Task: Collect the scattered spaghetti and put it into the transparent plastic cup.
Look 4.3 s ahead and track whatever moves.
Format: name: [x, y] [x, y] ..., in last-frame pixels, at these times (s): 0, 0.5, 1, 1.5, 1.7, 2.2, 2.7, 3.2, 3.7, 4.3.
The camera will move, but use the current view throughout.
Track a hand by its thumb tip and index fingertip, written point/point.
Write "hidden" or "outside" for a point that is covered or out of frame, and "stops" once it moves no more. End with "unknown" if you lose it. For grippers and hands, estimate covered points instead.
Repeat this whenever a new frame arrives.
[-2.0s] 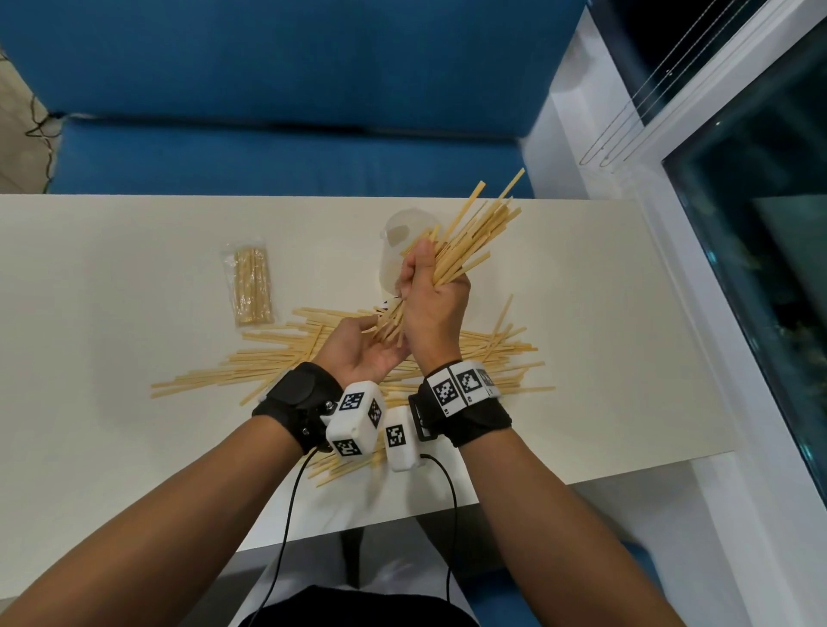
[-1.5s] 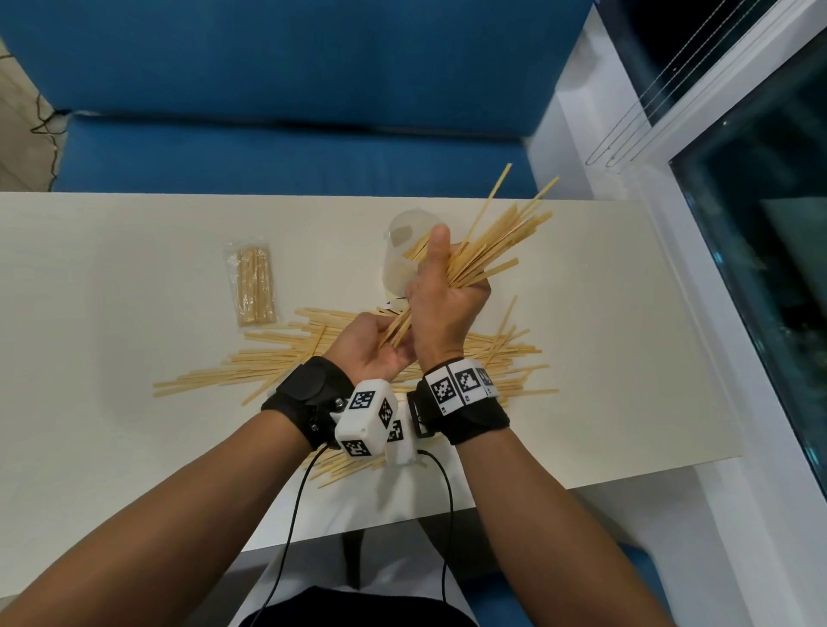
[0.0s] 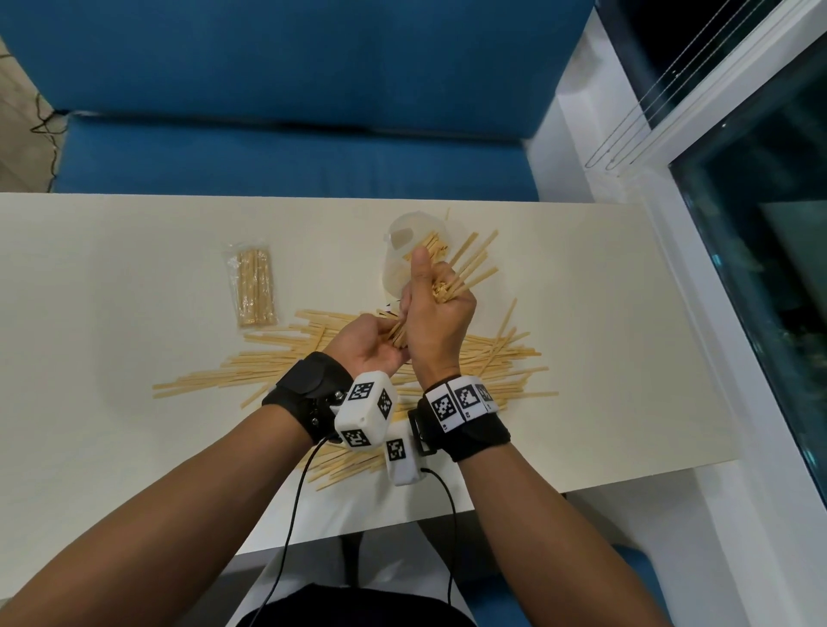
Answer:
bunch of dry spaghetti: [441, 290] [437, 278] [442, 285] [441, 284] [435, 273] [456, 186] [434, 222] [417, 241] [417, 242] hidden
left hand: [400, 330]/[416, 322] [405, 320]/[420, 313] [406, 322]/[425, 309] [413, 304]/[423, 297] [407, 295]/[417, 287] [404, 211]/[418, 219] [399, 261]/[382, 215] [423, 268]/[399, 210] [434, 274]/[399, 211] [431, 272]/[398, 215]
right hand: [422, 252]/[408, 292] [431, 256]/[422, 260] [424, 261]/[408, 290] [420, 258]/[405, 288] [407, 266]/[402, 285] [435, 179]/[433, 190] [418, 218]/[417, 232] [408, 229]/[423, 227] [430, 233]/[411, 222] [414, 254]/[404, 229]

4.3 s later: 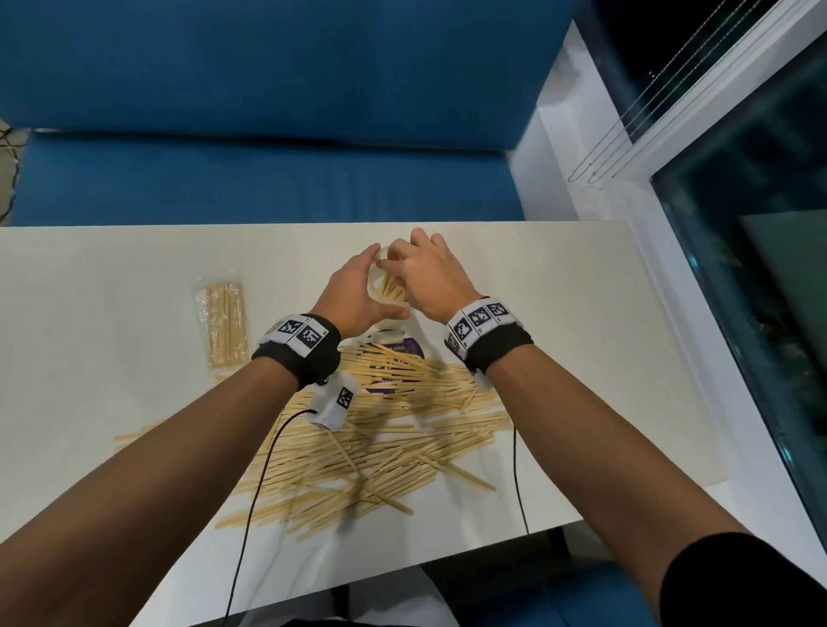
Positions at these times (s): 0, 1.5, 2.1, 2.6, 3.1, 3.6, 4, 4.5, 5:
bunch of dry spaghetti: hidden hidden hidden hidden [413, 367] [409, 343] [401, 334] [385, 361] [383, 359]
left hand: [411, 309]/[376, 248] [358, 406]/[370, 405] [348, 415]/[354, 394] [331, 395]/[338, 389] [352, 408]/[354, 409] [385, 387]/[399, 410] [392, 377]/[417, 415] [345, 396]/[345, 409] [347, 385]/[336, 357]
right hand: [394, 287]/[382, 262] [410, 420]/[400, 390] [383, 413]/[380, 394] [405, 406]/[386, 395] [435, 391]/[416, 376] [412, 348]/[396, 346] [402, 332]/[387, 325] [391, 373]/[375, 368] [392, 375]/[375, 366]

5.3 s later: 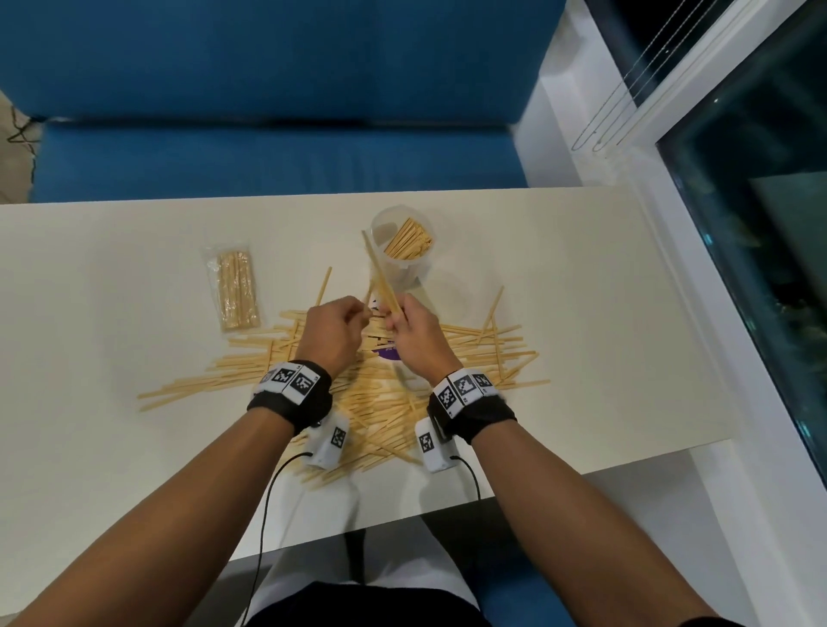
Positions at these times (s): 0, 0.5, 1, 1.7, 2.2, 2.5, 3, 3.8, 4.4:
bunch of dry spaghetti: [392, 304] [367, 317] [351, 321] [315, 307] [370, 328] [364, 331] [347, 337] [296, 356] [312, 362]
left hand: [365, 311]/[367, 318] [365, 313]/[378, 314] [342, 308]/[352, 305] [310, 298]/[321, 287] [373, 312]/[386, 322] [368, 318]/[376, 328] [354, 312]/[356, 320] [300, 352]/[309, 337] [312, 353]/[328, 341]
right hand: [399, 318]/[382, 312] [372, 318]/[365, 319] [372, 337]/[368, 300] [384, 319]/[393, 296] [383, 288]/[386, 275] [386, 252]/[380, 235] [366, 268]/[351, 255] [374, 340]/[369, 319] [386, 335]/[378, 330]

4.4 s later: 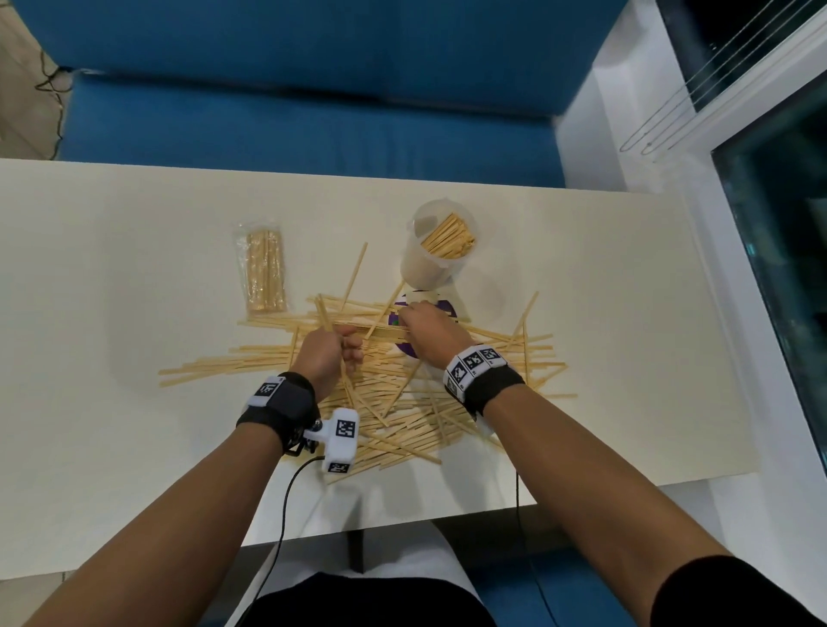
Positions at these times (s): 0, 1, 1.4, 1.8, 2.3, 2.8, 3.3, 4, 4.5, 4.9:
bunch of dry spaghetti: [337, 354] [389, 339] [378, 340] [363, 335] [385, 335] [399, 339] [392, 335] [371, 320] [360, 315] [372, 324]
left hand: [337, 346]/[355, 334] [394, 322]/[402, 340] [372, 326]/[375, 330] [355, 324]/[352, 316] [397, 333]/[398, 320] [405, 345]/[399, 329] [398, 325]/[403, 331] [369, 294]/[378, 318] [364, 290]/[370, 314] [399, 319]/[386, 342]
right hand: [414, 333]/[406, 326] [412, 355]/[404, 352] [408, 363]/[394, 336] [426, 364]/[419, 350] [433, 303]/[432, 290] [414, 296]/[412, 287] [414, 289]/[418, 279] [399, 401]/[397, 392] [422, 337]/[395, 364] [416, 291]/[411, 272]

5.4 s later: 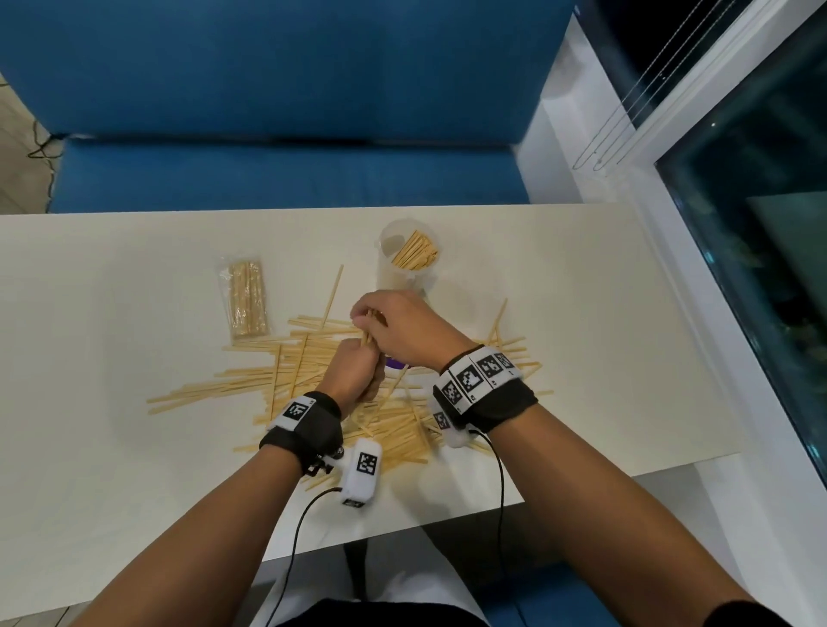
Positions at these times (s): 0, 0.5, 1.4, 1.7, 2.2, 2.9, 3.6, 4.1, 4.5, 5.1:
bunch of dry spaghetti: [367, 341] [401, 252] [415, 248] hidden hidden hidden hidden hidden hidden hidden
bunch of dry spaghetti: hidden hidden hidden hidden hidden [454, 408] [459, 403] [468, 406] [468, 409] [490, 348]
left hand: [375, 354]/[376, 364] [422, 254]/[407, 278] [414, 281]/[374, 224] [382, 328]/[381, 320] [435, 438]/[417, 406] [421, 418]/[416, 398] [394, 395]/[408, 388] [415, 377]/[399, 372] [406, 383]/[403, 372] [397, 351]/[405, 363]
right hand: [360, 314]/[356, 316] [413, 229]/[411, 227] [429, 227]/[423, 223] [478, 300]/[472, 299] [455, 422]/[441, 393] [448, 418]/[436, 400] [452, 393]/[440, 393] [466, 392]/[446, 390] [467, 402]/[448, 398] [487, 353]/[477, 358]

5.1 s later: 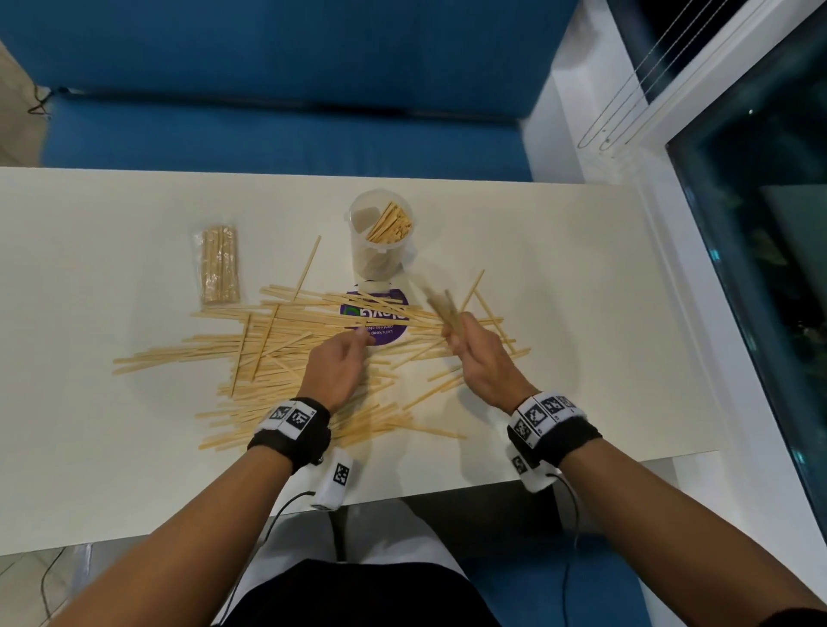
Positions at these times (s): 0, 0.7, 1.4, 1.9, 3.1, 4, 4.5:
bunch of dry spaghetti: [456, 328] [435, 271] [421, 277] [416, 292] [400, 301] [423, 280] [374, 303]
left hand: [362, 326]/[373, 339] [396, 333]/[417, 337] [386, 318]/[405, 316] [390, 323]/[402, 314] [390, 316]/[413, 314] [377, 310]/[394, 317] [381, 270]/[387, 285]
right hand: [453, 333]/[442, 337] [418, 275]/[413, 269] [409, 263]/[398, 270] [417, 264]/[393, 285] [370, 285]/[386, 283] [408, 259]/[393, 285] [365, 303]/[356, 319]

